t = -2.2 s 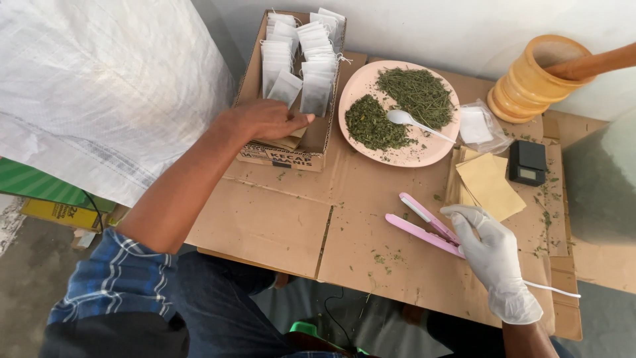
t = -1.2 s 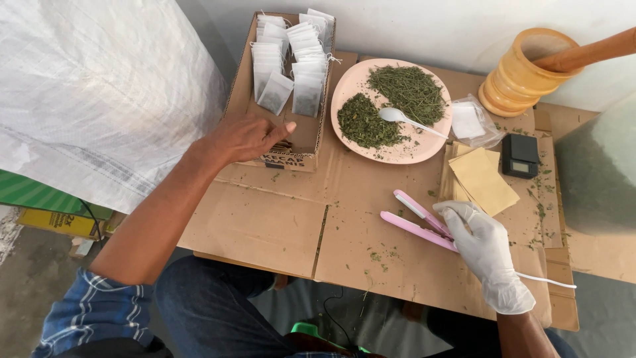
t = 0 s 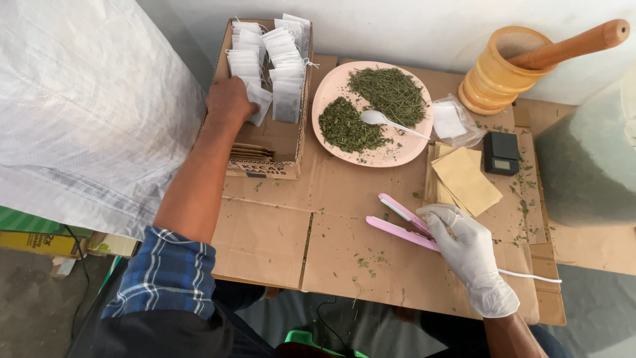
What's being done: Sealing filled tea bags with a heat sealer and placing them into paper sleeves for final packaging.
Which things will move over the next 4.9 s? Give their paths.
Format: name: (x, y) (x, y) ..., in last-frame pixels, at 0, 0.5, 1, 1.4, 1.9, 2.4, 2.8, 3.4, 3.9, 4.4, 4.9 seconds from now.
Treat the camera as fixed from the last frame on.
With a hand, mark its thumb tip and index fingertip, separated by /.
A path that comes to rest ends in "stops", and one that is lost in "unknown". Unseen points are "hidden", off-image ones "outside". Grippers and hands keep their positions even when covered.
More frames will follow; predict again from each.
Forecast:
white filled tea bag: (257, 103) (254, 100) (352, 137) (395, 167) (423, 188) (415, 201) (405, 200) (358, 182) (356, 185) (392, 204) (378, 195)
pink heat sealer: (409, 226) (409, 226) (409, 226) (409, 226) (409, 226) (409, 226) (409, 226) (411, 227) (409, 220) (431, 224) (432, 214)
left hand: (257, 104)/(238, 93) (250, 97)/(245, 97) (335, 153)/(325, 152) (396, 182)/(388, 183) (380, 229)/(368, 238) (390, 238)/(381, 195) (405, 214)/(373, 154) (355, 192)/(329, 134) (356, 199)/(331, 139) (381, 221)/(377, 164) (369, 208)/(348, 148)
right hand: (427, 216)/(419, 212) (427, 215)/(419, 211) (402, 207)/(393, 190) (384, 183)/(391, 168) (431, 170)/(428, 164) (417, 187)/(411, 179) (410, 191)/(405, 183) (415, 244)/(429, 217) (407, 238)/(421, 212) (421, 244)/(428, 206) (422, 233)/(439, 202)

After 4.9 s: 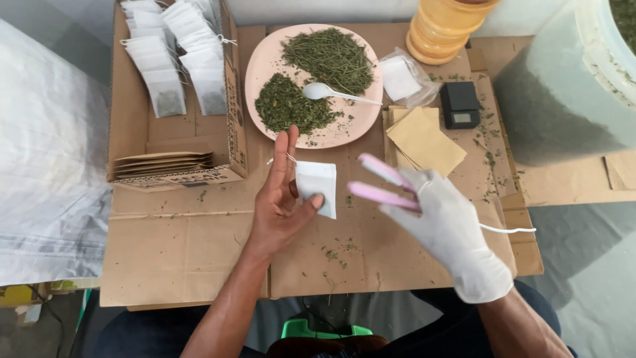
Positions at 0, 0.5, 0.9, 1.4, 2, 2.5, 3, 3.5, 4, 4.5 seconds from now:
white filled tea bag: (316, 188) (313, 179) (317, 169) (310, 152) (302, 144) (299, 141) (292, 147) (291, 153) (318, 171) (331, 183)
pink heat sealer: (393, 188) (371, 193) (375, 196) (375, 196) (375, 196) (375, 196) (375, 196) (376, 192) (371, 177) (362, 180)
left hand: (320, 198)/(282, 134) (317, 192)/(277, 123) (319, 181)/(285, 109) (316, 166)/(280, 91) (305, 157)/(262, 87) (302, 153)/(258, 90) (296, 160)/(251, 94) (299, 163)/(260, 100) (321, 182)/(308, 117) (330, 190)/(326, 124)
right hand: (385, 210)/(399, 172) (372, 212)/(379, 174) (370, 160)/(369, 146) (338, 126)/(331, 120) (320, 128)/(319, 117) (347, 88)/(335, 68) (385, 231)/(395, 189) (378, 214)/(387, 187) (374, 194)/(375, 163) (367, 194)/(365, 165)

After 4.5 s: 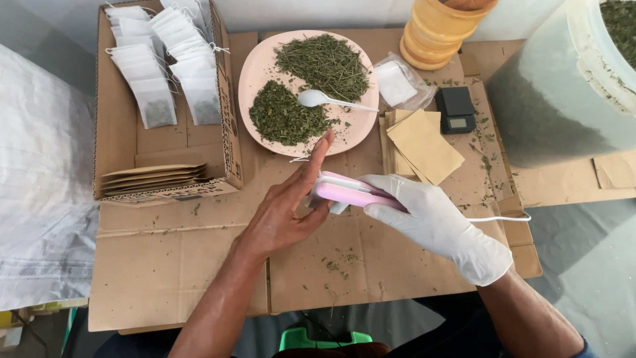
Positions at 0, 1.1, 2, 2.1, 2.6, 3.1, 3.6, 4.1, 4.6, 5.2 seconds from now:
pink heat sealer: (362, 194) (356, 191) (356, 182) (356, 179) (356, 180) (356, 181) (357, 189) (359, 189) (359, 183) (358, 179)
left hand: (329, 204)/(324, 139) (324, 201)/(320, 132) (325, 193)/(309, 130) (322, 189)/(306, 129) (329, 192)/(306, 129) (328, 192)/(303, 128) (330, 195)/(308, 131) (331, 195)/(309, 132) (332, 192)/(308, 129) (328, 189)/(302, 128)
right hand: (366, 207)/(363, 176) (363, 198)/(350, 186) (362, 193)/(362, 168) (361, 190)/(362, 166) (361, 191)/(361, 166) (358, 190)/(359, 166) (361, 193)/(350, 184) (362, 192)/(349, 186) (364, 189)/(357, 173) (361, 190)/(360, 169)

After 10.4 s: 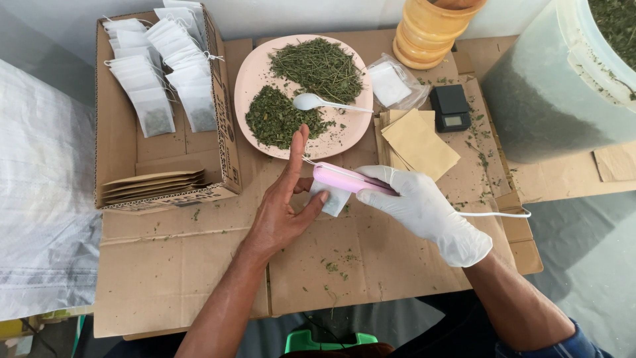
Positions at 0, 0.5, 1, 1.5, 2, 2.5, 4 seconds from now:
white filled tea bag: (331, 196) (330, 195) (331, 194) (331, 194) (326, 187) (297, 170) (305, 175)
pink heat sealer: (355, 182) (355, 181) (355, 181) (356, 181) (358, 177) (368, 202) (373, 213)
left hand: (324, 193)/(296, 131) (323, 193)/(295, 130) (323, 192)/(295, 130) (323, 191)/(295, 131) (318, 190)/(289, 129) (287, 174)/(240, 122) (293, 179)/(252, 126)
right hand: (354, 195)/(358, 168) (356, 195)/(358, 167) (357, 192)/(357, 168) (357, 192)/(357, 167) (360, 192)/(363, 161) (368, 217)/(371, 187) (458, 177)/(434, 151)

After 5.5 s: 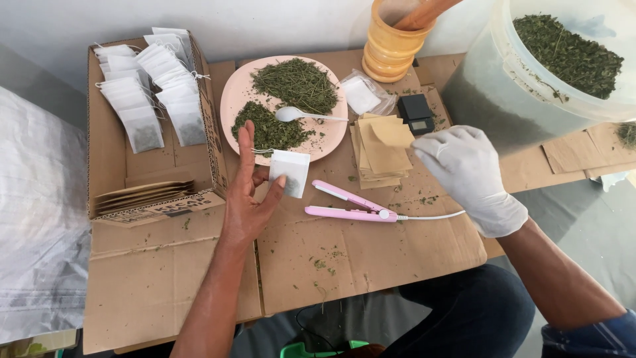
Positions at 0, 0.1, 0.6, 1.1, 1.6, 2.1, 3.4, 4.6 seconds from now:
white filled tea bag: (289, 173) (289, 174) (326, 176) (315, 177) (343, 150) (329, 181) (333, 185) (341, 173)
tan paper sleeve: (394, 134) (405, 135) (337, 150) (294, 208) (294, 188) (293, 186) (318, 191) (328, 195)
left hand: (280, 180)/(240, 131) (280, 180)/(240, 131) (314, 181)/(283, 110) (306, 180)/(286, 111) (298, 182)/(246, 107) (293, 192)/(247, 110) (331, 213)/(319, 179) (315, 216)/(323, 160)
right hand: (418, 154)/(417, 148) (423, 142)/(422, 135) (360, 145)/(354, 138) (352, 124)/(332, 136) (353, 143)/(348, 130) (334, 165)/(316, 163) (305, 178)/(316, 194) (348, 199)/(321, 171)

